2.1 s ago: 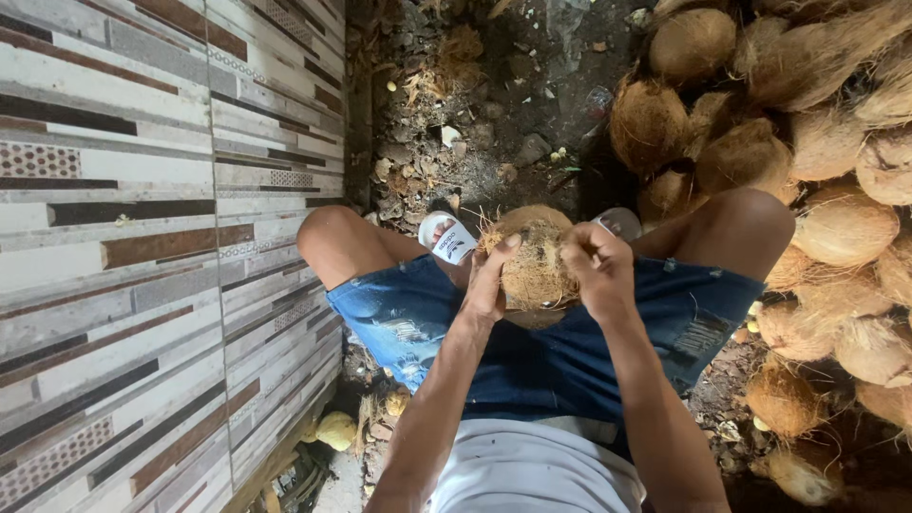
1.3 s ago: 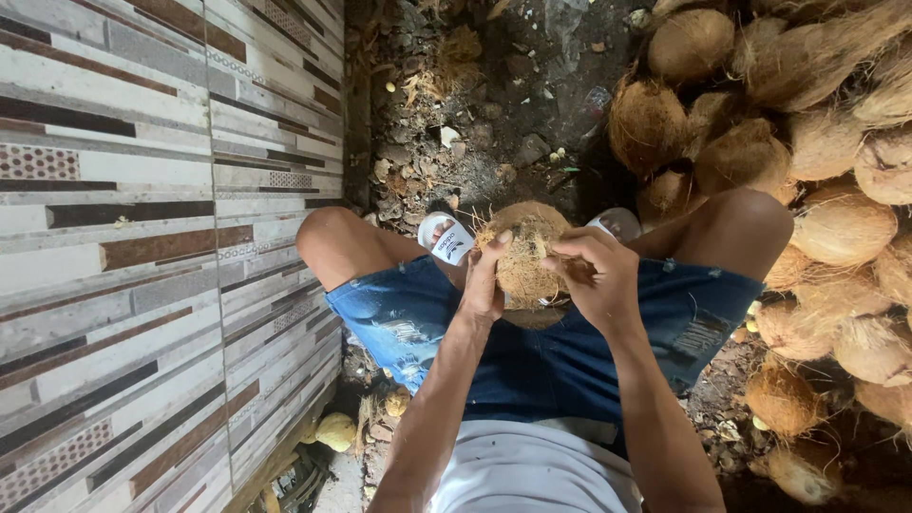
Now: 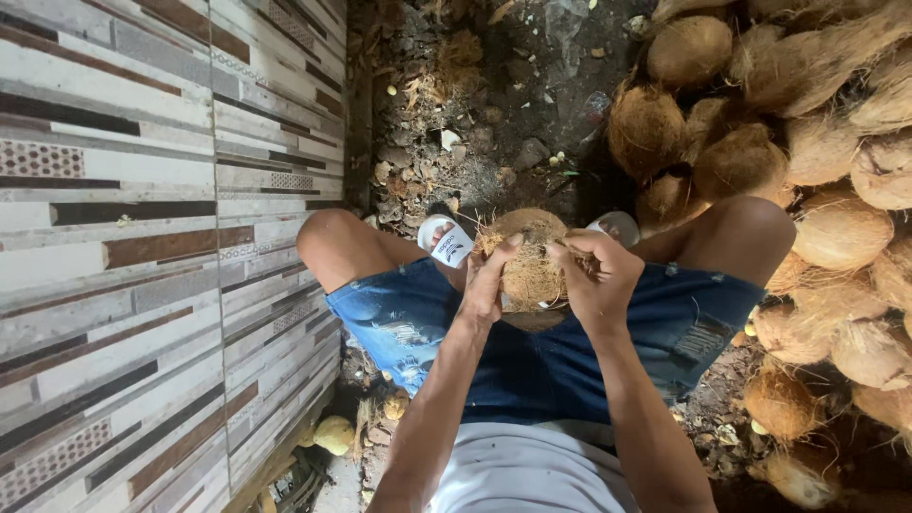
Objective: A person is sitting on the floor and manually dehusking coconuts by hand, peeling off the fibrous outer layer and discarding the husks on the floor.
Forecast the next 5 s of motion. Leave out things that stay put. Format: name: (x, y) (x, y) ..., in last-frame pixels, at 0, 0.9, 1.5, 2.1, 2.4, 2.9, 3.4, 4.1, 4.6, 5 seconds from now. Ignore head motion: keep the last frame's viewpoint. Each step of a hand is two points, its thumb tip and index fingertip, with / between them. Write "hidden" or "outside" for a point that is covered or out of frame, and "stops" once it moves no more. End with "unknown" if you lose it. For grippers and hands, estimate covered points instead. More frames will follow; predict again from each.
left hand: (520, 247)/(497, 239) (521, 234)/(492, 251) (512, 233)/(491, 253) (507, 238)/(490, 248) (484, 224)/(496, 218) (504, 249)/(503, 239) (507, 250)/(495, 234) (500, 249)/(512, 242) (494, 244)/(511, 239) (505, 249)/(497, 234)
right hand: (555, 248)/(562, 249) (568, 248)/(563, 242) (543, 246)/(555, 248) (580, 241)/(573, 245) (561, 249)/(564, 226) (570, 240)/(568, 235) (563, 239)/(568, 246) (566, 222)/(563, 237) (551, 243)/(561, 237) (562, 242)/(572, 237)

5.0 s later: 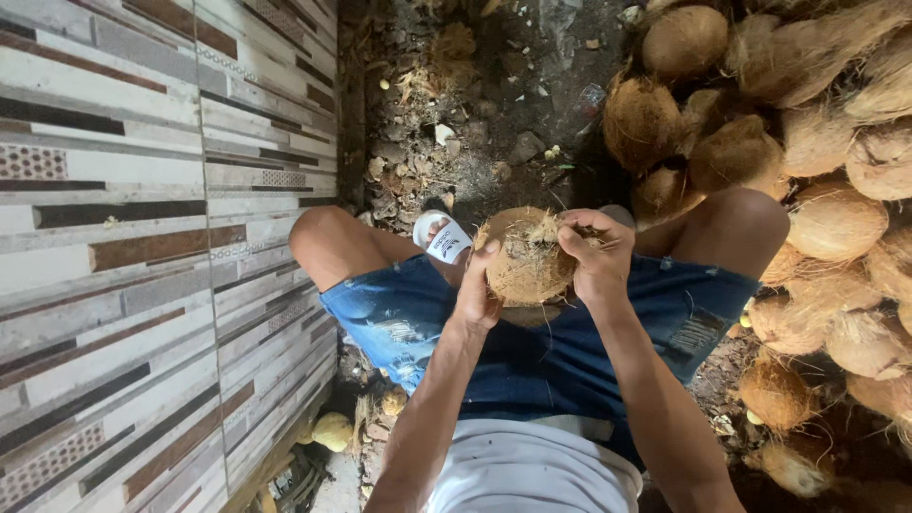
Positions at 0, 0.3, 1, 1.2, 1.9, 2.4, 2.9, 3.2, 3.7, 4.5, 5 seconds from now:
brown hairy coconut: (524, 256) (525, 257) (518, 251) (515, 249) (494, 212) (497, 219) (495, 209) (500, 205) (500, 195) (526, 255) (534, 257)
small tuft of husk fibers: (587, 235) (594, 219) (579, 228) (594, 217) (558, 152) (510, 84) hidden hidden hidden hidden hidden
left hand: (501, 245)/(493, 230) (491, 241)/(508, 233) (484, 239)/(496, 231) (479, 241)/(492, 233) (477, 196)/(466, 189) (474, 217)/(484, 223) (473, 205)/(476, 208) (476, 200)/(483, 204) (465, 176)/(485, 193) (486, 227)/(521, 231) (511, 242)/(529, 241)
right hand: (557, 237)/(568, 232) (564, 212)/(563, 217) (569, 238)/(568, 212) (585, 233)/(587, 205) (550, 161)/(548, 157) (506, 92)/(511, 93) (483, 83)/(472, 38) (498, 43)/(503, 43) (570, 138)/(568, 130) (547, 232)/(549, 232) (577, 231)/(572, 237)

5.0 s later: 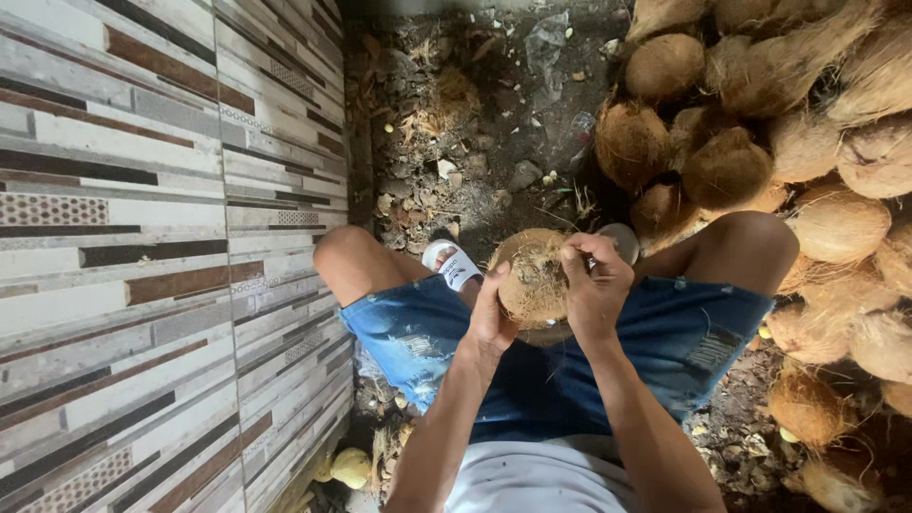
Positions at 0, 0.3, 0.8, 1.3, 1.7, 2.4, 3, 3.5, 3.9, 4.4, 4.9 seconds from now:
right hand: (567, 246)/(563, 252) (582, 235)/(574, 242) (540, 246)/(545, 244) (574, 229)/(568, 233) (557, 242)/(556, 244) (559, 238)/(557, 238) (557, 236)/(550, 245) (543, 250)/(552, 254) (557, 231)/(554, 259) (544, 255)/(548, 248) (552, 248)/(548, 261)

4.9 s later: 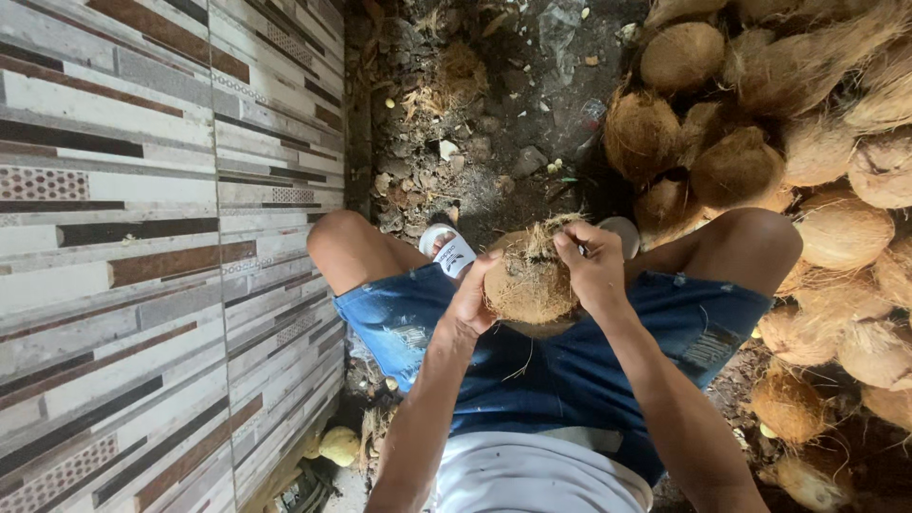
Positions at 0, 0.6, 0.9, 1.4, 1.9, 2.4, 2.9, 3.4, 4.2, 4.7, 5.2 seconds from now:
long clump of husk fibers: (559, 234) (569, 255) (583, 256) (578, 259) (574, 261) (570, 263) (567, 264) (579, 256) (596, 268) (593, 267) (587, 259)
left hand: (502, 255)/(519, 262) (500, 258)/(506, 261) (498, 264)/(501, 267) (507, 263)/(508, 264) (510, 269)/(508, 265) (506, 270)/(499, 253) (512, 266)/(495, 246) (509, 263)/(492, 244) (504, 262)/(485, 241) (506, 257)/(483, 231) (498, 262)/(481, 238)
right hand: (560, 241)/(555, 255) (559, 280)/(575, 215) (581, 238)/(576, 241) (535, 273)/(557, 261) (551, 257)/(579, 281) (590, 247)/(590, 270) (529, 267)/(556, 274) (548, 246)/(564, 285) (554, 253)/(590, 294) (562, 246)/(587, 295) (548, 265)/(570, 285)

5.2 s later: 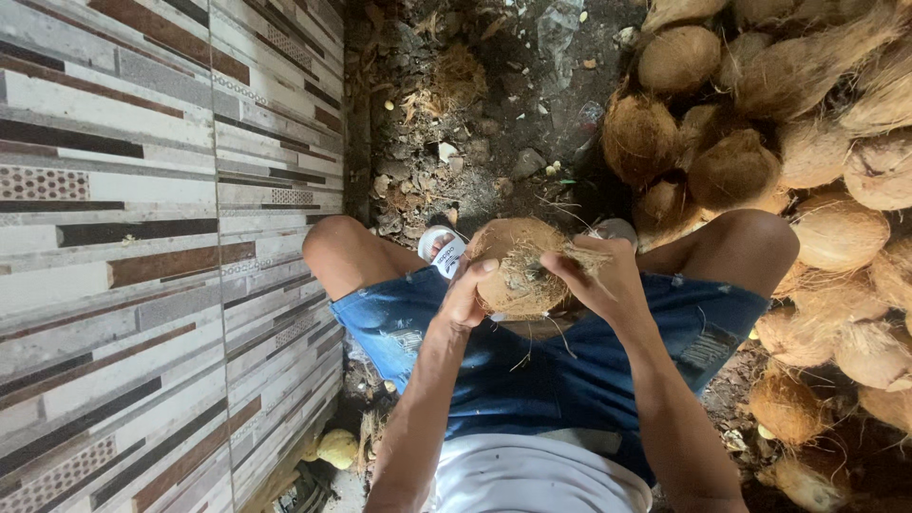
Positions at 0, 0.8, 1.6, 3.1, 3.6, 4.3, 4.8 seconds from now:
brown hairy coconut: (519, 268) (519, 270) (520, 273) (512, 275) (504, 266) stops
long clump of husk fibers: (586, 259) (603, 253) (600, 262) (596, 260) (590, 241) (582, 254) (581, 252)
left hand: (497, 262)/(480, 239) (497, 272)/(492, 246) (490, 263)/(502, 247) (472, 266)/(497, 259) (466, 257)/(497, 248) (467, 260)/(496, 250) (461, 254)/(494, 244)
right hand: (548, 266)/(569, 286) (573, 250)/(572, 246) (591, 261)/(612, 238) (575, 253)/(586, 273) (597, 219)/(597, 259) (600, 253)/(579, 244) (573, 233)/(566, 261)

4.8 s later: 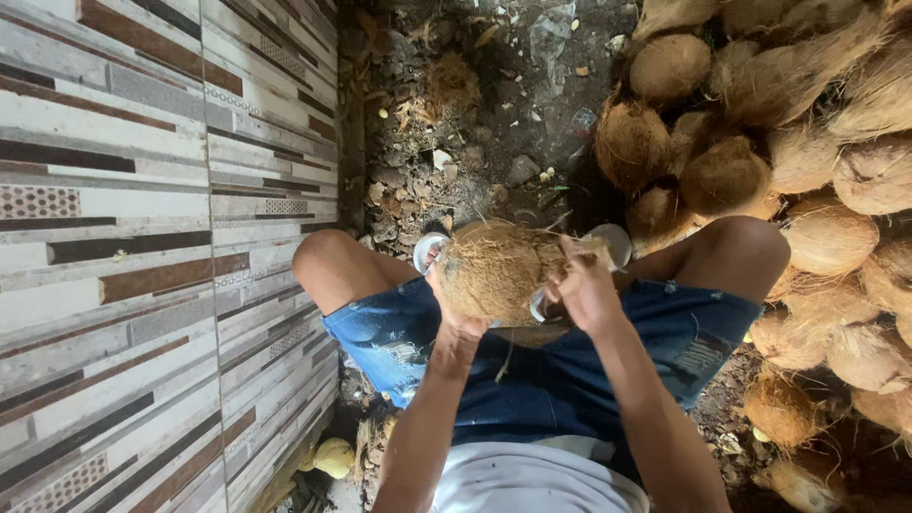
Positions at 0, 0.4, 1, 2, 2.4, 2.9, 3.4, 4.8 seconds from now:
brown hairy coconut: (493, 272) (492, 277) (490, 276) (491, 266) (493, 249) (502, 256) (495, 252) (427, 216)
long clump of husk fibers: (576, 259) (563, 279) (554, 284) (548, 288) (546, 285) (551, 287) (543, 286) (649, 242)
left hand: (456, 262)/(490, 250) (445, 265)/(482, 252) (439, 262)/(481, 249) (426, 257)/(475, 242) (431, 251)/(482, 235) (447, 254)/(493, 254) (446, 244)/(479, 237) (400, 217)/(435, 210)
right hand: (568, 240)/(561, 268) (552, 286)/(544, 228) (555, 283)/(560, 278) (556, 290)/(553, 284) (549, 281)/(554, 291) (550, 290)/(559, 293) (540, 289)/(545, 285) (642, 238)/(652, 262)

